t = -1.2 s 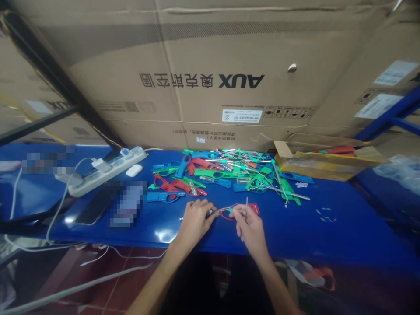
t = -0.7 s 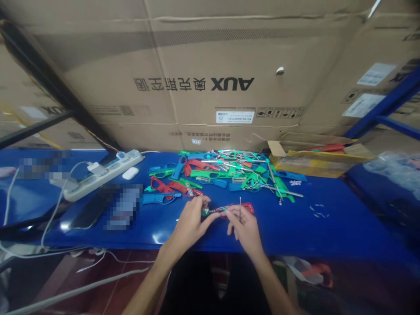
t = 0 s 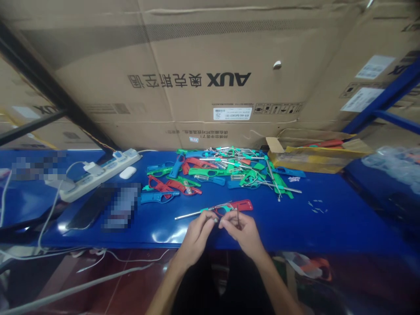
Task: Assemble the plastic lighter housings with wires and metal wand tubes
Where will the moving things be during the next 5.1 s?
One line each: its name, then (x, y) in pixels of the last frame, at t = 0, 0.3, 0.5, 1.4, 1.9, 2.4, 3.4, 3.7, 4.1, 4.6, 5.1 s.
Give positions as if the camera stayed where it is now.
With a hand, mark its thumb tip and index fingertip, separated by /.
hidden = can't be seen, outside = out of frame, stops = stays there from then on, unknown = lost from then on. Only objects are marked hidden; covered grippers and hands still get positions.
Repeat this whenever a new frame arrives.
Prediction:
small thin screwdriver: (238, 218) (236, 217) (235, 216) (233, 216) (235, 219) (234, 217) (266, 205) (254, 206) (250, 212) stops
small silver lighter component: (217, 220) (220, 225) (219, 224) (219, 225) (217, 225) (216, 223) (254, 194) (243, 198) (237, 204) (235, 210) (236, 212)
left hand: (212, 219)/(217, 225) (216, 221)/(220, 224) (216, 220)/(222, 221) (216, 223)/(222, 219) (216, 226)/(221, 222) (215, 226)/(219, 222) (229, 195)/(229, 189) (230, 199)/(226, 201) (229, 208)/(227, 212) (224, 205)/(228, 206) (226, 210)/(231, 209)
right hand: (222, 221)/(222, 225) (221, 218)/(222, 225) (222, 217)/(222, 224) (223, 219)/(223, 226) (223, 220)/(223, 227) (222, 220)/(222, 225) (254, 202)/(250, 202) (246, 206)/(244, 206) (241, 212)/(241, 212) stops

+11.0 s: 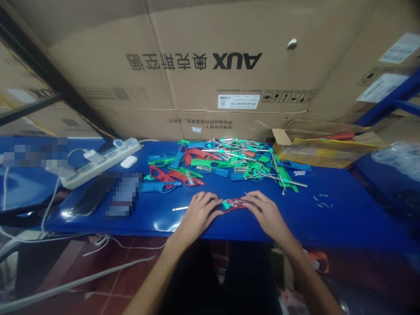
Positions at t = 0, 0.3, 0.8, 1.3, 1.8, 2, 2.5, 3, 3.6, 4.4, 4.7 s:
small thin screwdriver: (251, 199) (246, 199) (242, 201) hidden hidden hidden hidden (232, 214) (230, 214) stops
left hand: (223, 212)/(224, 203) (223, 212)/(224, 203) (222, 212)/(224, 202) (222, 211)/(224, 202) (222, 211)/(224, 201) (222, 211)/(225, 201) (222, 211)/(225, 201) (222, 211)/(223, 200) (222, 211)/(220, 203) (211, 205)/(213, 206) (211, 205)/(215, 202)
right hand: (245, 201)/(240, 201) (246, 201)/(238, 199) (247, 201)/(239, 199) (246, 201)/(238, 200) (247, 201)/(237, 200) (248, 201)/(237, 200) (245, 205)/(237, 200) (231, 208)/(226, 203) stops

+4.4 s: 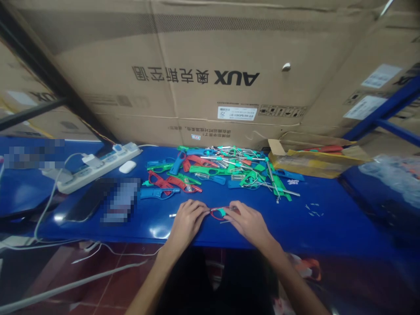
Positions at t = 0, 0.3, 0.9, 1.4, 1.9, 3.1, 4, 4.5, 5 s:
small thin screwdriver: (226, 222) (225, 222) (226, 221) (226, 222) (250, 210) hidden (269, 225) (261, 214) (250, 205)
red lighter cover half: hidden hidden hidden hidden hidden hidden (244, 221) (228, 215) (225, 210)
left hand: (209, 211)/(211, 212) (208, 211)/(213, 209) (205, 213)/(213, 211) (204, 212)/(212, 211) (209, 213)/(213, 213) (203, 215)/(209, 215) (203, 215)/(206, 204) (206, 219)/(212, 209) (203, 212)/(206, 209)
right hand: (227, 216)/(225, 210) (227, 216)/(224, 210) (228, 215)/(223, 209) (228, 215)/(223, 209) (243, 202)/(239, 194) (192, 165)/(195, 158) (250, 217)/(256, 239) (238, 213)/(240, 198) (235, 212)/(233, 202)

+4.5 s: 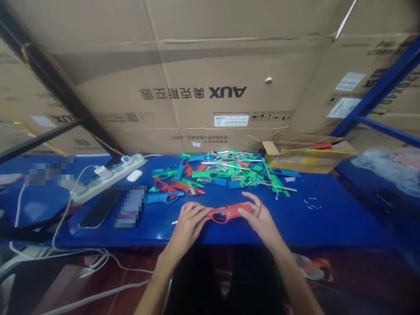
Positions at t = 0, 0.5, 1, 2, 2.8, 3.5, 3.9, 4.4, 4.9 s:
red lighter housing with metal wand: (223, 215) (222, 212) (222, 214) (222, 214) (224, 216) (219, 208) (222, 213) (223, 220) (221, 220)
small thin screwdriver: (260, 208) (250, 202) (246, 205) (237, 212) (240, 223) (244, 236) (247, 253) (244, 268) hidden
red lighter cover half: (230, 212) (227, 208) (227, 210) (226, 211) (228, 213) (226, 211) (229, 219) (231, 231) (228, 231)
left hand: (210, 217)/(215, 208) (207, 211)/(210, 208) (208, 213)/(211, 209) (209, 213)/(211, 213) (208, 218)/(211, 215) (206, 214)/(211, 203) (206, 202)/(208, 203) (215, 207)/(217, 201) (206, 201)/(214, 202)
right hand: (239, 208)/(240, 196) (236, 209)/(234, 201) (236, 211)/(233, 202) (234, 212)/(230, 202) (238, 212)/(231, 204) (243, 222)/(239, 212) (246, 234)/(241, 223) (239, 248)/(231, 235) (231, 244)/(225, 239)

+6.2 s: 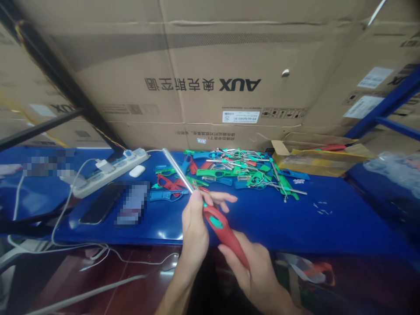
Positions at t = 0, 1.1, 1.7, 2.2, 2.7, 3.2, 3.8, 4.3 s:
red lighter housing with metal wand: (215, 222) (211, 197) (214, 196) (214, 196) (214, 196) (209, 198) (212, 200) (212, 201)
small thin screwdriver: hidden (330, 214) (327, 212) (328, 214) (331, 215) (272, 247) (249, 229) (247, 231)
red lighter cover half: (225, 234) (214, 204) (217, 204) (218, 205) (218, 207) (218, 212) (221, 216) (221, 218)
left hand: (195, 190)/(208, 208) (223, 196)/(224, 206) (226, 195)/(227, 204) (227, 196)/(228, 204) (226, 196)/(228, 204) (220, 194)/(222, 196) stops
right hand: (224, 249)/(219, 238) (320, 210)/(321, 210) (319, 209)/(320, 212) (320, 209)/(320, 212) (323, 210)/(322, 212) (254, 232)/(253, 241) (230, 224)/(229, 229) (229, 228)/(230, 233)

